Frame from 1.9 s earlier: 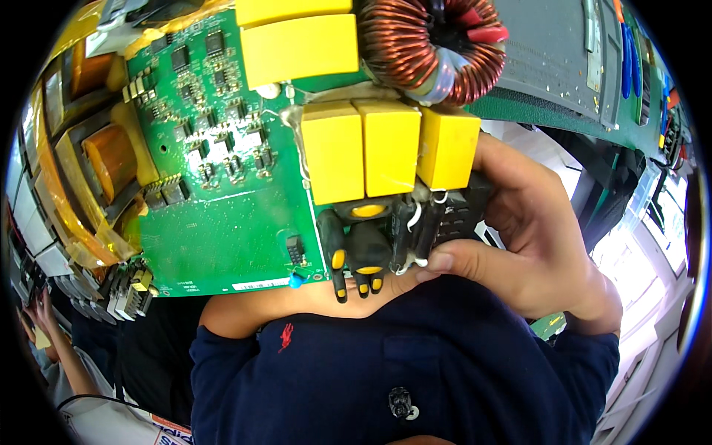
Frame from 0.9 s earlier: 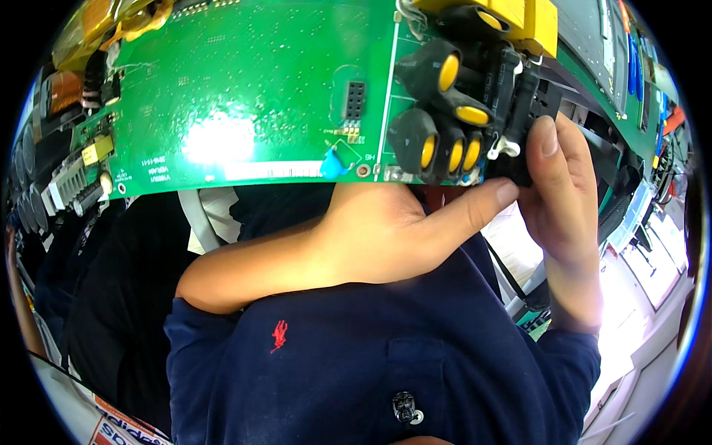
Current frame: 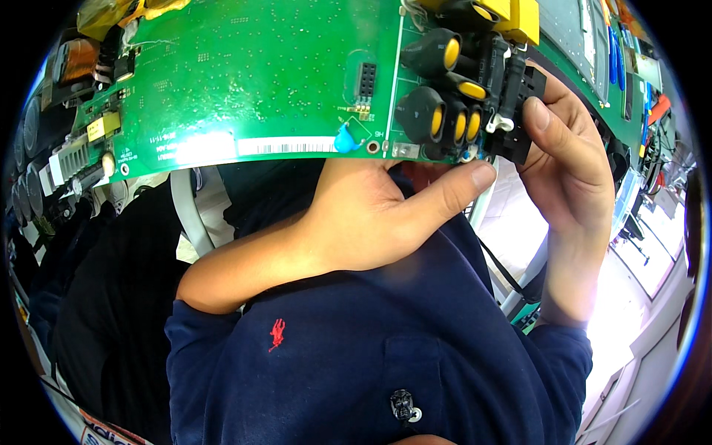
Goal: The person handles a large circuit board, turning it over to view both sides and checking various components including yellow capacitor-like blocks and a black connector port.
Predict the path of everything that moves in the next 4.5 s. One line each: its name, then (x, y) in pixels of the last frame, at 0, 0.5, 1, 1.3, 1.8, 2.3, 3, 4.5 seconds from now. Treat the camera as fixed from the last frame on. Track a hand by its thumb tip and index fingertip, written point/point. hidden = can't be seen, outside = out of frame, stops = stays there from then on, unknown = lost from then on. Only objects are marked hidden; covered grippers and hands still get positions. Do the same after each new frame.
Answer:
large green circuit board: (273, 72) (271, 68) (272, 66) (274, 66) (274, 66) (267, 64) (266, 53) outside
left hand: (473, 184)/(475, 135) (472, 181)/(472, 133) (475, 179)/(469, 140) (469, 178)/(467, 144) (468, 177)/(465, 146) (467, 182)/(463, 149) (483, 180)/(480, 142) (482, 174)/(476, 136)
right hand: (536, 106)/(486, 64) (530, 105)/(481, 70) (529, 111)/(479, 77) (533, 112)/(484, 74) (538, 113)/(485, 67) (534, 106)/(481, 65) (512, 129)/(465, 77) (520, 83)/(466, 62)

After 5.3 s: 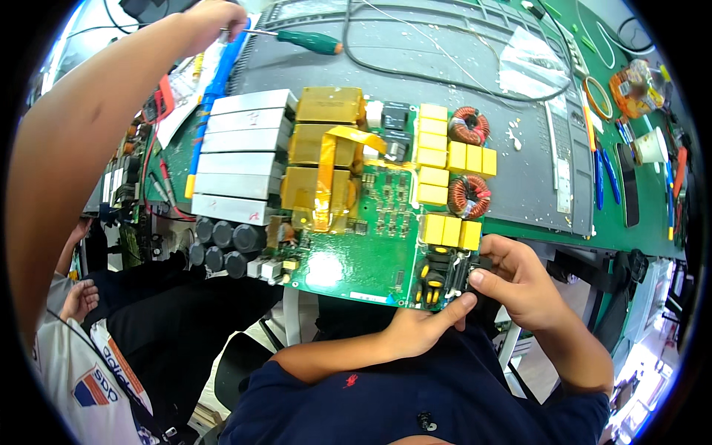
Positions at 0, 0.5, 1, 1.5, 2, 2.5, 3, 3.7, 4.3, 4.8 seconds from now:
large green circuit board: (350, 198) (348, 198) (356, 188) (355, 177) (353, 187) (355, 202) (355, 213) (356, 213) (353, 221) (352, 225)
left hand: (471, 299)/(468, 299) (474, 296)/(473, 292) (478, 293)/(476, 278) (478, 287)/(477, 288) (474, 289)/(477, 266) (464, 288)/(470, 269) (461, 294)/(468, 282) (474, 296)/(474, 280) (477, 290)/(479, 293) (476, 297)/(484, 288)
right hand: (473, 274)/(461, 260) (473, 272)/(466, 258) (480, 262)/(468, 252) (483, 263)/(471, 254) (485, 275)/(469, 260) (474, 293)/(457, 263) (471, 299)/(460, 265) (477, 260)/(466, 250) (475, 257)/(465, 238) (478, 258)/(467, 237)

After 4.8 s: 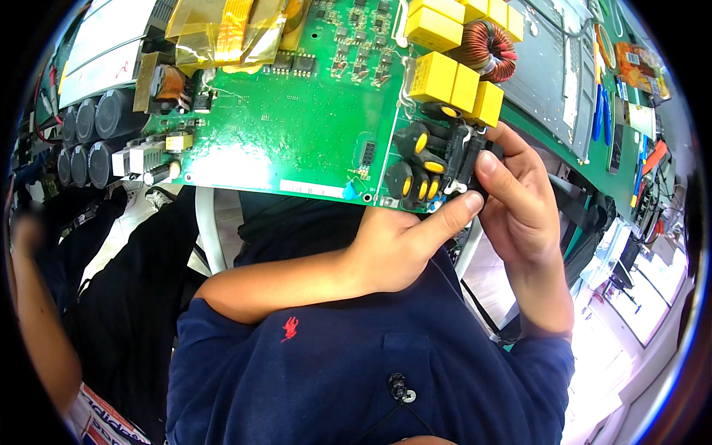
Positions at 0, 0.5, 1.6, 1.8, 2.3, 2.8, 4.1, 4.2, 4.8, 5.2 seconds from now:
large green circuit board: (284, 87) (284, 86) (298, 114) (300, 119) (298, 122) (298, 119) (353, 85) (353, 85) (347, 83) (336, 85)
left hand: (471, 204)/(480, 192) (473, 210)/(470, 197) (463, 211)/(463, 195) (460, 212)/(461, 193) (453, 216)/(461, 184) (462, 212)/(461, 191) (454, 204)/(446, 194) (453, 205)/(445, 194) (450, 203)/(440, 192) (441, 239)/(442, 185)
right hand: (484, 150)/(458, 119) (482, 155)/(461, 131) (481, 181)/(459, 139) (478, 182)/(458, 141) (479, 182)/(455, 140) (488, 173)/(458, 140) (477, 163)/(447, 132) (475, 164)/(447, 132) (469, 162)/(443, 133) (486, 168)/(449, 147)

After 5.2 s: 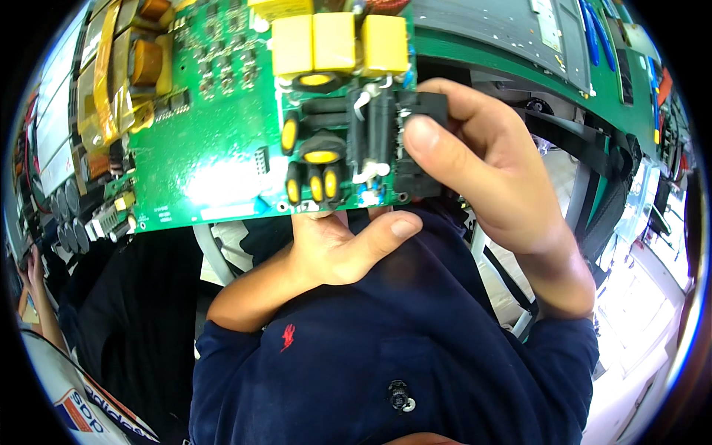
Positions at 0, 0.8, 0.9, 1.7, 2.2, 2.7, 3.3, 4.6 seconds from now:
large green circuit board: (222, 102) (226, 142) (223, 144) (228, 138) (229, 127) (231, 130) (228, 131) (237, 126)
left hand: (409, 228)/(395, 162) (471, 248)/(448, 206) (471, 242)/(461, 182) (449, 195)/(455, 156) (437, 188)/(449, 173) (437, 196)/(445, 164) (439, 225)/(445, 189) (440, 204)/(448, 172)
right hand: (418, 131)/(382, 117) (424, 166)/(402, 117) (422, 168)/(399, 120) (439, 130)/(403, 118) (422, 132)/(393, 101) (425, 130)/(389, 108) (430, 171)/(393, 117) (434, 162)/(397, 121)

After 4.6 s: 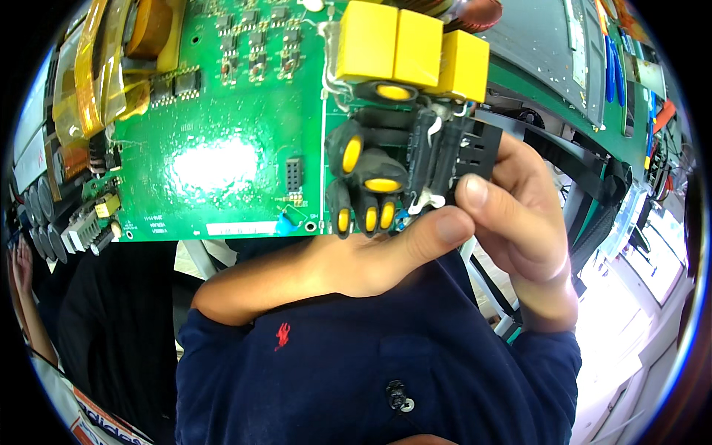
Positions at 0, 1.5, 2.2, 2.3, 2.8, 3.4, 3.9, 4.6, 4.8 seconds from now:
large green circuit board: (236, 113) (226, 94) (210, 57) (184, 57) hidden hidden hidden hidden hidden
left hand: (465, 226)/(469, 190) (399, 301)/(402, 254) (336, 193)/(390, 140) (322, 200)/(413, 120) unknown
right hand: (474, 187)/(423, 129) (520, 166)/(517, 136) (467, 171)/(472, 169) (479, 177)/(494, 166) unknown

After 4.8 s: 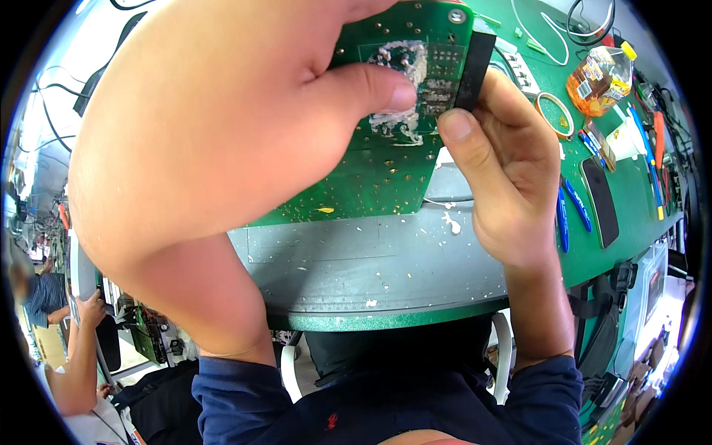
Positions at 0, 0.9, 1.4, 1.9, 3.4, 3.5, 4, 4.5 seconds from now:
large green circuit board: (367, 165) (360, 162) (360, 162) (357, 163) (350, 161) (351, 162) (348, 162) (354, 160)
left hand: (347, 120)/(366, 64) (359, 103)/(375, 58) (373, 100)/(388, 55) (377, 98)/(389, 57) (381, 76)/(388, 44) (381, 78)/(387, 45) (382, 77)/(386, 45) (395, 66)/(399, 37)
right hand: (448, 120)/(431, 61) (449, 126)/(431, 74) (436, 124)/(423, 78) (433, 125)/(428, 74) (441, 132)/(431, 70) (465, 117)/(446, 54) (496, 61)/(455, 22) (463, 58)/(449, 26)

